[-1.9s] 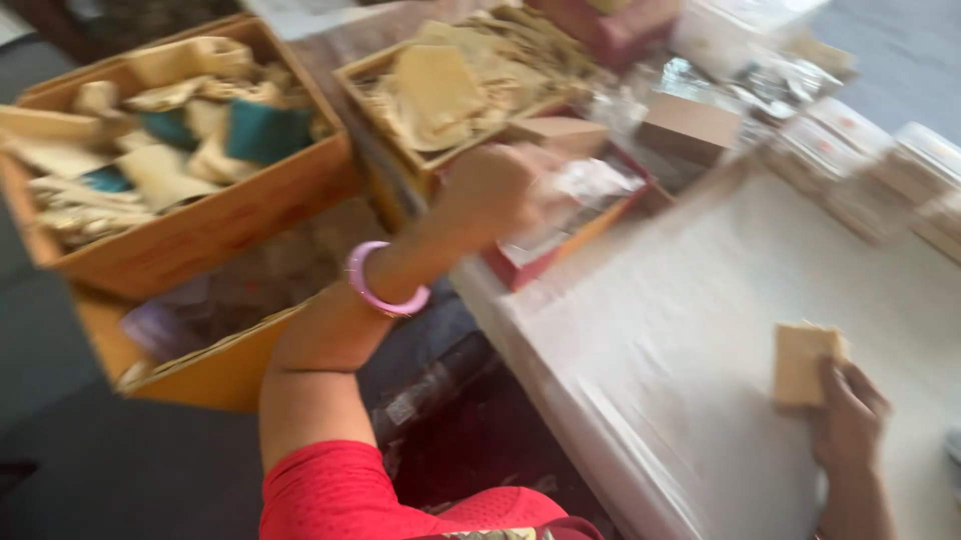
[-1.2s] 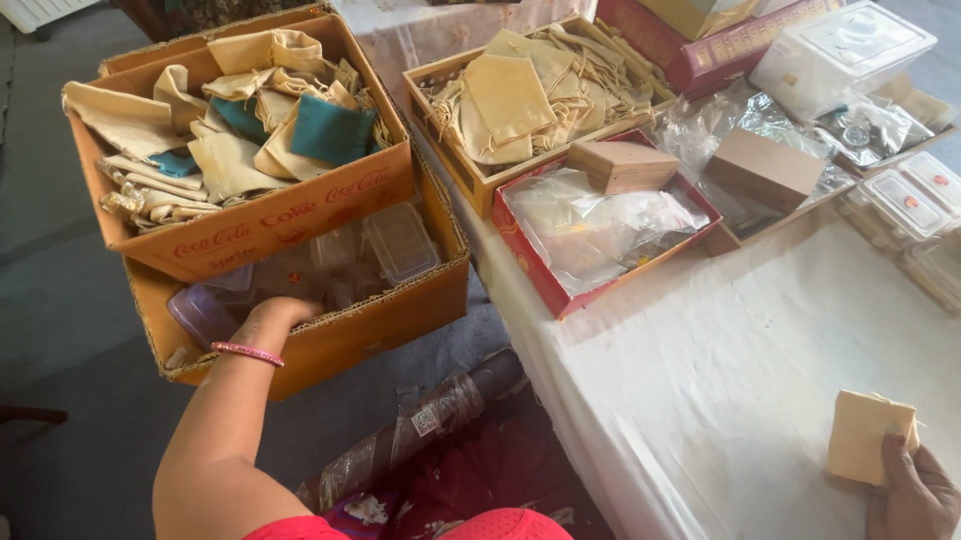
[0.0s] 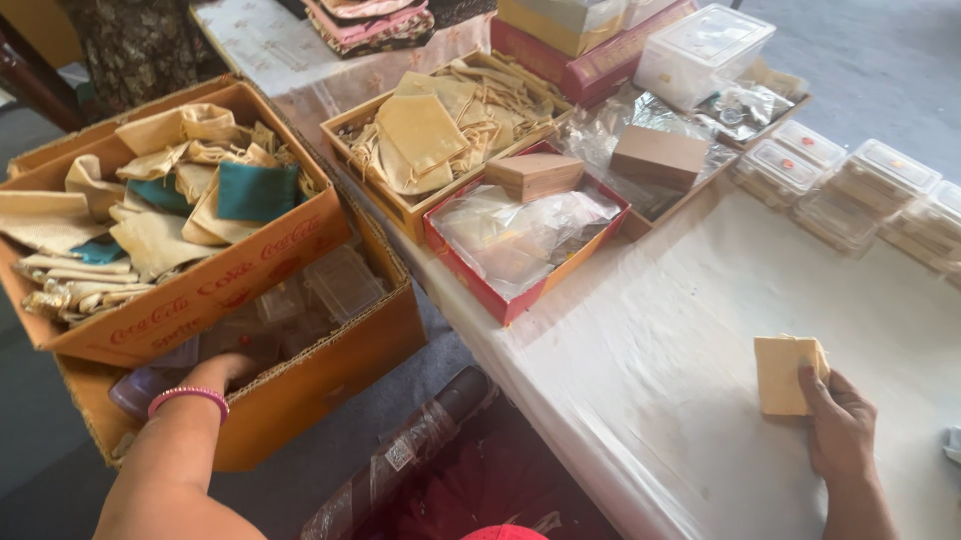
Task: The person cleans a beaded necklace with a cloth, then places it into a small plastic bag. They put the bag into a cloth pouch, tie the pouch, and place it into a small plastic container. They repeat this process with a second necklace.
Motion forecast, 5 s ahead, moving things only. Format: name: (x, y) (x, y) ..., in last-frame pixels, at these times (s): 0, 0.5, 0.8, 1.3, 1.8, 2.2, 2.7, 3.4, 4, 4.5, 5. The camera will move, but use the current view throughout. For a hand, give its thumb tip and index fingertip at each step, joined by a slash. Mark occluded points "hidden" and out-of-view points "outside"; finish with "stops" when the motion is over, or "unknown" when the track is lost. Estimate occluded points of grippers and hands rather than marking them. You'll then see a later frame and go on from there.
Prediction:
beige cloth pouch: (788, 375) (790, 381) (790, 381) (791, 378) (810, 366) (873, 363) (879, 346) (821, 347) (800, 356) stops
small clear plastic container: hidden hidden hidden (250, 350) (739, 351) (810, 331) (801, 332) (798, 351) (810, 348) stops
left hand: (276, 335)/(272, 343) (292, 315)/(287, 323) (236, 293)/(234, 302) (240, 348)/(238, 356) (688, 348)/(709, 329) (788, 299)/(805, 293) (774, 336)/(792, 315) (760, 382)/(800, 303) (778, 372)/(778, 357) (786, 381)/(783, 361) (797, 352)/(794, 289)
right hand: (812, 369)/(802, 361) (816, 375)/(805, 367) (815, 375)/(804, 370) (816, 372)/(797, 368) (831, 368)/(862, 363) (865, 385)/(864, 360) (834, 364)/(860, 349) (834, 379)/(877, 359) (800, 388)/(800, 369) (783, 388)/(793, 372) (840, 378)/(902, 361)

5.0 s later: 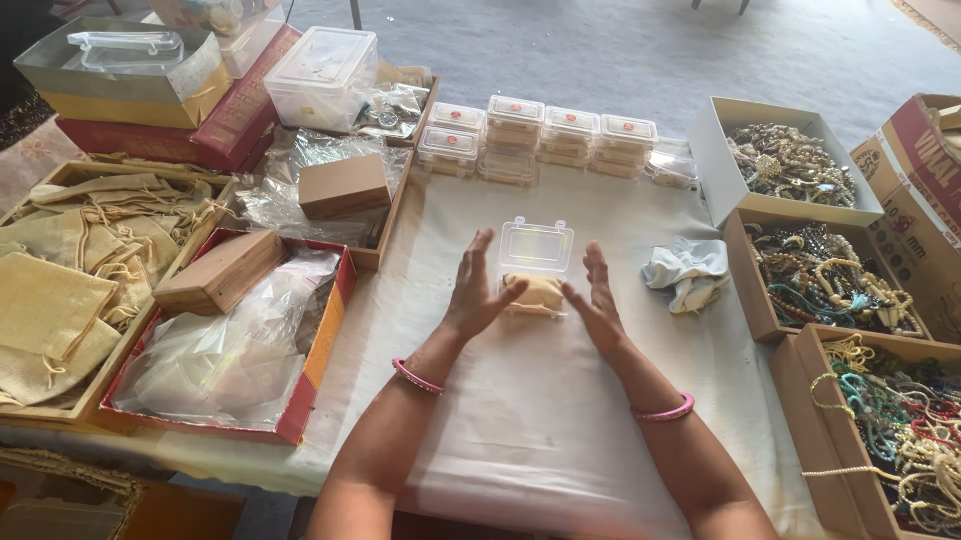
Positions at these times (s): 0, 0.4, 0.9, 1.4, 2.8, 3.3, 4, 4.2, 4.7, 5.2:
left hand: (527, 287)/(497, 241) (516, 272)/(493, 226) (526, 315)/(512, 302) (517, 323)/(516, 280) (524, 313)/(506, 306) (526, 315)/(524, 288) (521, 313)/(518, 294) (518, 310)/(511, 304) (520, 321)/(510, 302) (522, 330)/(511, 263)
right hand: (562, 287)/(584, 249) (587, 272)/(586, 238) (557, 293)/(553, 301) (543, 307)/(545, 284) (531, 328)/(548, 318) (522, 333)/(525, 292) (528, 321)/(527, 285) (532, 310)/(548, 267) (527, 324)/(528, 299) (650, 266)/(670, 249)

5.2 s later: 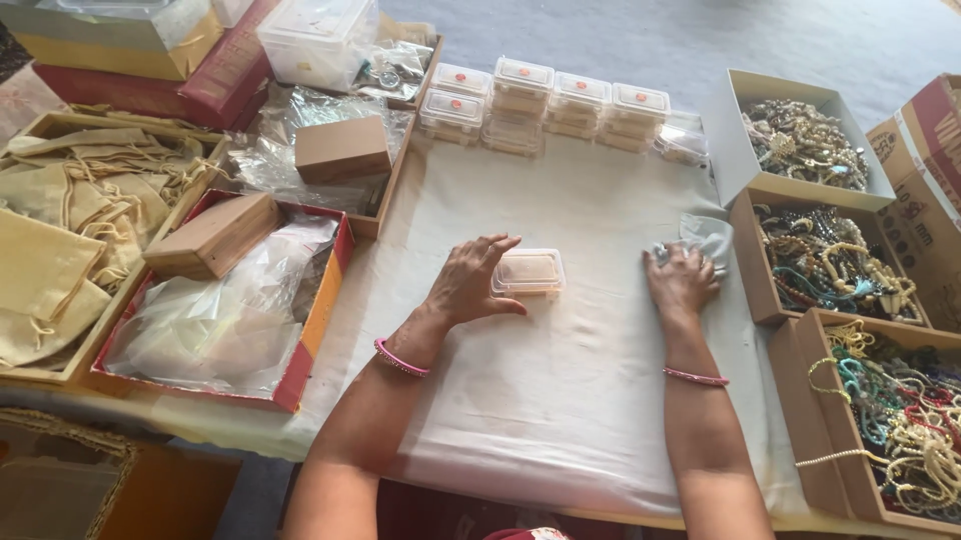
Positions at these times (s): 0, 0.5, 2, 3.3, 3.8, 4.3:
small clear plastic container: (529, 273) (508, 274) (537, 249) (446, 58) (455, 59) (470, 74)
white cleaning cloth: (700, 245) (528, 246) (693, 242) stops
left hand: (525, 310)/(517, 242) (518, 299)/(495, 219) (528, 276)/(517, 231) (553, 308)/(536, 310) unknown
right hand: (655, 251)/(677, 234) (528, 288)/(530, 264) (544, 280)/(546, 248) (461, 68)/(458, 56) (467, 60)/(464, 49) (487, 92)/(478, 68)

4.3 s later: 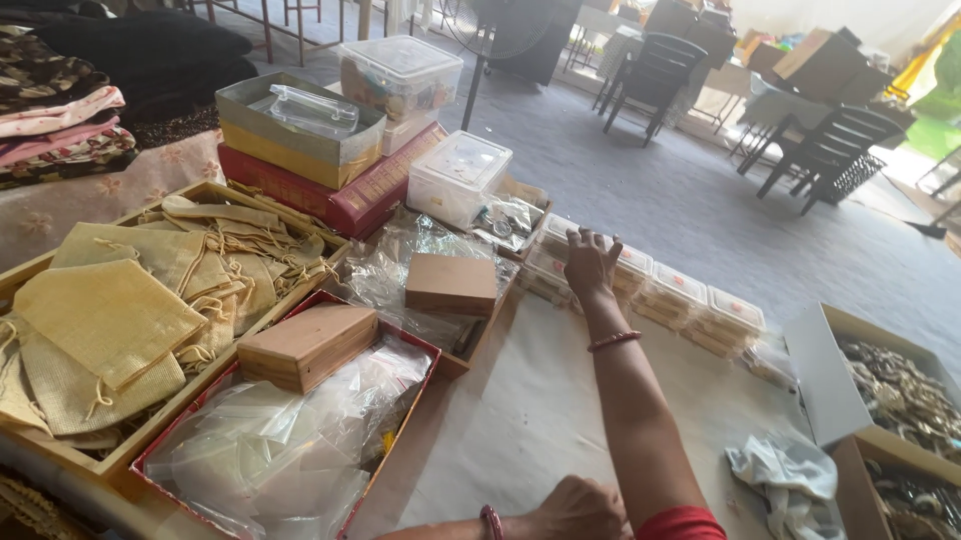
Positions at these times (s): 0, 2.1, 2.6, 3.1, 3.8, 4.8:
green-brown beaded necklace: hidden hidden hidden hidden outside (634, 463)
right hand: (574, 251)/(569, 230) outside outside outside outside (653, 430)/(655, 418)

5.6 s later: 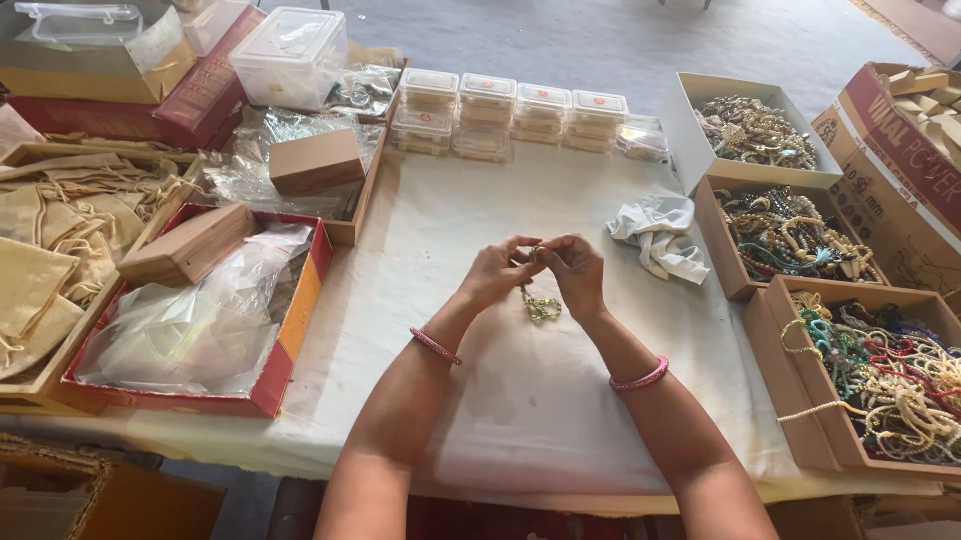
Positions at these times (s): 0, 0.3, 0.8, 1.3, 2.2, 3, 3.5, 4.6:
white cleaning cloth: (658, 235) (658, 235) (658, 235) (658, 235) (544, 241) (566, 234) (515, 238) (504, 237)
green-brown beaded necklace: (538, 295) (521, 289) (518, 295) (534, 266) (481, 258) (508, 260) (491, 257) (548, 256)
left hand: (539, 258)/(538, 240) (526, 249)/(532, 230) (520, 248)/(527, 224) (484, 228)/(485, 210) (474, 255)/(476, 247) (475, 255)/(470, 248) (469, 253)/(462, 250) (474, 253)/(475, 251)
right hand: (543, 250)/(547, 244) (537, 265)/(541, 233) (537, 269)/(524, 262) (580, 255)/(571, 244) (499, 282)/(494, 261) (543, 258)/(547, 242) (519, 278)/(515, 265) (504, 283)/(494, 261)

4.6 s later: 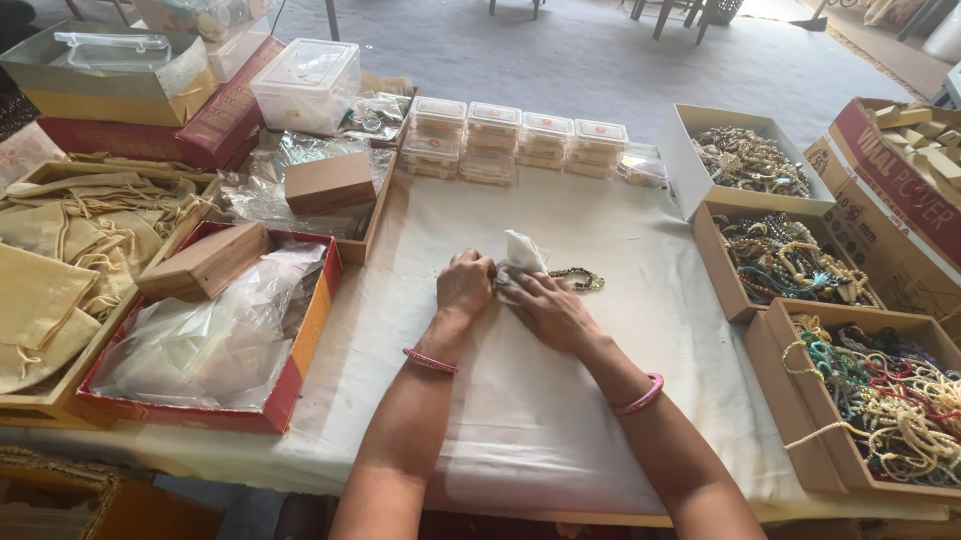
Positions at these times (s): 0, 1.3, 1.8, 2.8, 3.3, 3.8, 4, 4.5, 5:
white cleaning cloth: (521, 258) (539, 258) (527, 249) (595, 234) (617, 249) (597, 248) (559, 240) (597, 233) (543, 275)
green-brown beaded necklace: (563, 278) (508, 282) (542, 278) (535, 278) (541, 278) (533, 283) (519, 285) (535, 282) (527, 288)
left hand: (490, 273)/(492, 271) (488, 270)/(487, 272) (492, 273)/(486, 266) (490, 275)/(481, 265) (495, 280)/(491, 272) (471, 270)/(467, 270) (478, 273)/(471, 266) (509, 260)/(511, 257) (531, 262)/(533, 267)
right hand: (520, 303)/(511, 281) (542, 297)/(533, 286) (534, 292)/(522, 267) (577, 273)/(571, 252) (596, 271)/(595, 262) (586, 283)/(584, 276) (564, 288)/(545, 266) (577, 273)/(577, 240) (552, 283)/(551, 262)

